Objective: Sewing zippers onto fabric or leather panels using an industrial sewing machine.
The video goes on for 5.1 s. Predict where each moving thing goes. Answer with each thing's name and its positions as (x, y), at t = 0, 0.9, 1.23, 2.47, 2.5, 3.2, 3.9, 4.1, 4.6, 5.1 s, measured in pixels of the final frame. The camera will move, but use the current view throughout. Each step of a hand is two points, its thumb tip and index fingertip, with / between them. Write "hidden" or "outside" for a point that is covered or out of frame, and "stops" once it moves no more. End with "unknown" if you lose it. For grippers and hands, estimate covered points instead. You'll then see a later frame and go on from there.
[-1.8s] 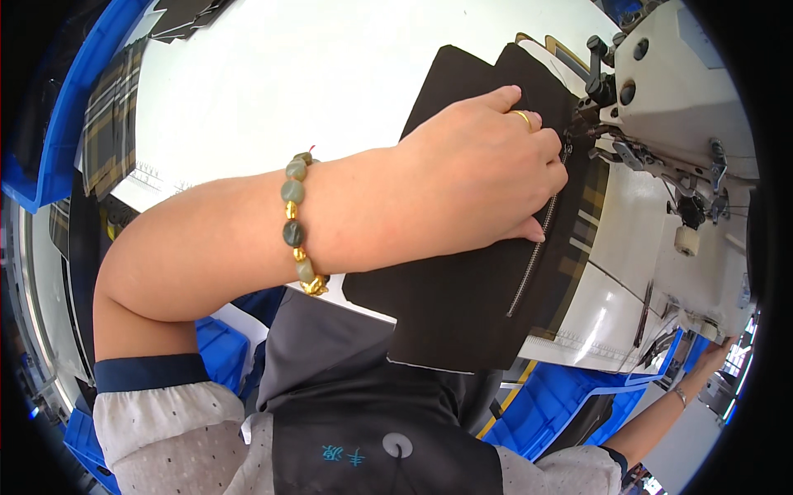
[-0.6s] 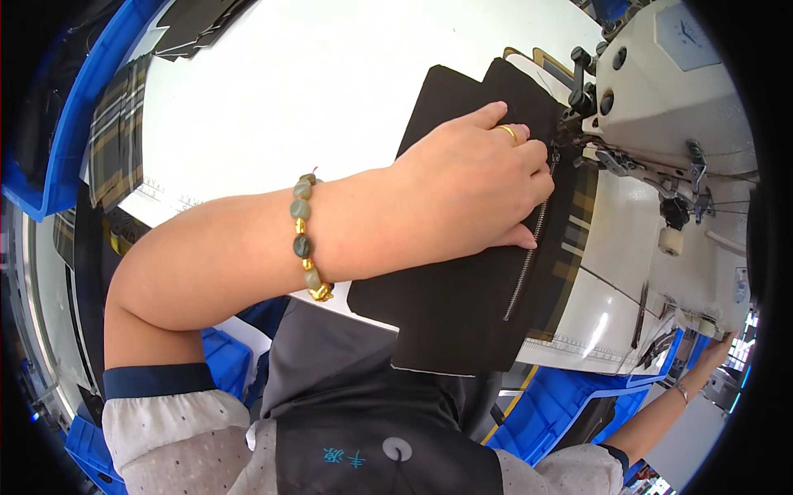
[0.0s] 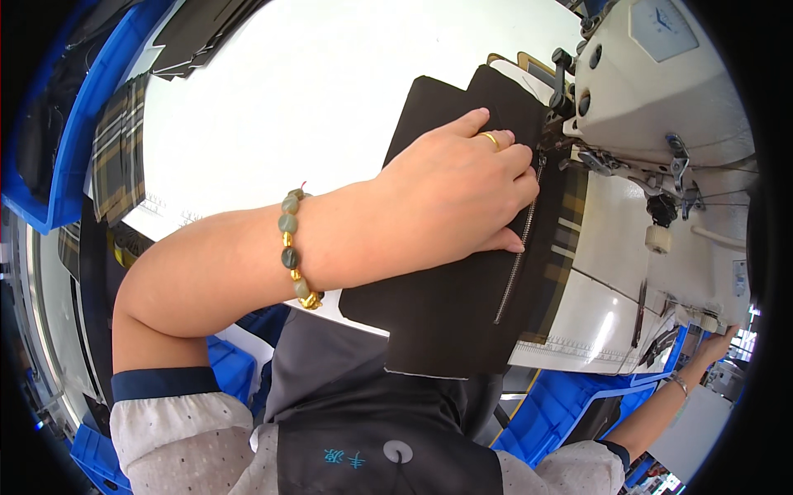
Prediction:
dark fabric panel with zipper and plaid lining: (471, 257) (479, 239) (488, 222) (475, 218) (475, 218) (475, 216) (478, 214) (475, 216) (471, 220) (471, 213)
left hand: (501, 243)/(526, 175) (495, 246)/(523, 177) (505, 247)/(526, 176) (488, 249)/(510, 173) (487, 250)/(511, 173) unknown
right hand: (735, 326)/(731, 316) (729, 326)/(728, 311) (700, 339)/(705, 322) (502, 259)/(526, 201) (502, 263)/(526, 201) (502, 271)/(530, 189) (625, 192)/(618, 181) (609, 201)/(604, 187) (504, 278)/(520, 209) (507, 271)/(524, 202)

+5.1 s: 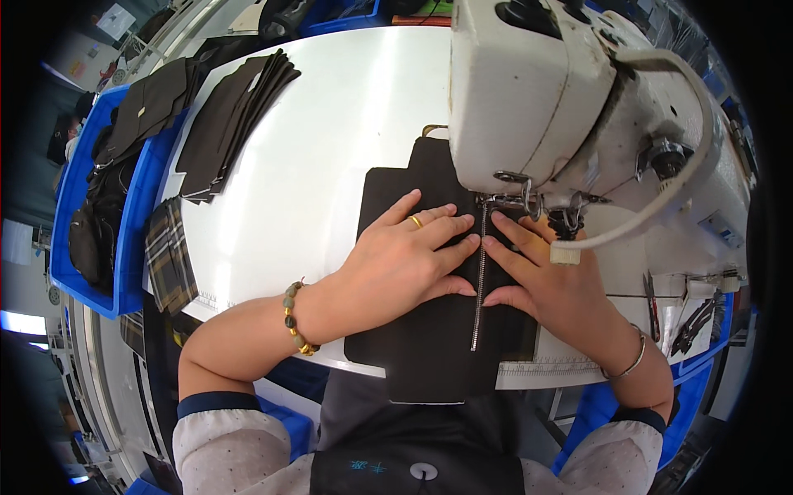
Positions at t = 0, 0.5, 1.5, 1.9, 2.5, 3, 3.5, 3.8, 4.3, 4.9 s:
dark fabric panel with zipper and plaid lining: (446, 267) (450, 260) (455, 228) (453, 206) (451, 198) (447, 209) (441, 208) stops
left hand: (463, 295)/(473, 241) (462, 286)/(470, 234) (450, 308)/(466, 239) (457, 298)/(467, 238) (456, 298)/(472, 237) (452, 329)/(469, 272) (456, 348)/(461, 276) (454, 346)/(462, 276) (453, 323)/(466, 272) (458, 322)/(460, 270)
right hand: (495, 308)/(492, 244) (489, 297)/(492, 236) (479, 323)/(486, 247) (483, 317)/(488, 250) (482, 324)/(486, 253) (485, 332)/(486, 274) (486, 332)/(484, 266) (487, 330)/(485, 267) (485, 337)/(488, 280) (483, 330)/(484, 267)

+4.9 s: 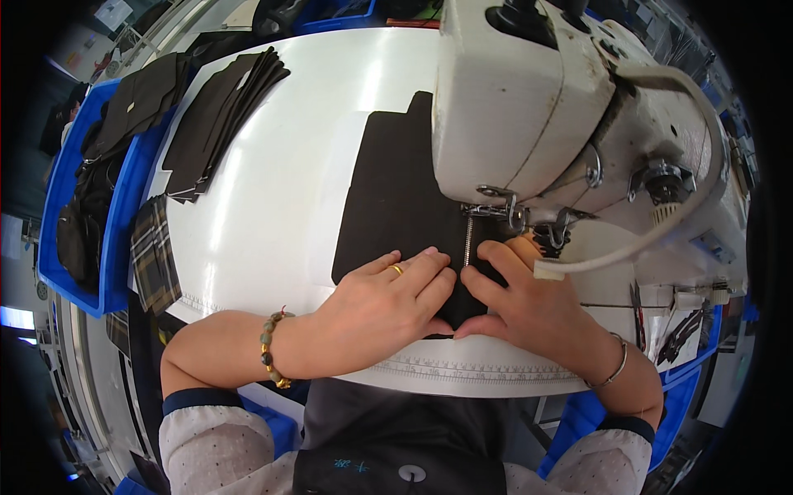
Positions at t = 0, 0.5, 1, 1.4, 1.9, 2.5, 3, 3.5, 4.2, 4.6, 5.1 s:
dark fabric panel with zipper and plaid lining: (426, 210) (428, 210) (414, 175) (418, 171) (419, 172) (413, 166) (407, 162) (425, 161) (405, 161) (397, 160) (443, 213)
left hand: (441, 329)/(444, 278) (443, 332)/(449, 278) (445, 289)/(451, 237) (451, 284)/(456, 231) (448, 283)/(455, 241) (451, 272)/(455, 231) (450, 267)/(453, 226) (456, 268)/(459, 227) (452, 266)/(456, 227) (453, 262)/(457, 223) (476, 310)/(473, 242)
right hand: (466, 338)/(469, 275) (469, 347)/(472, 285) (468, 319)/(476, 249) (472, 315)/(478, 245) (534, 260)/(527, 247) (483, 267)/(479, 236) (517, 287)/(522, 251) unknown

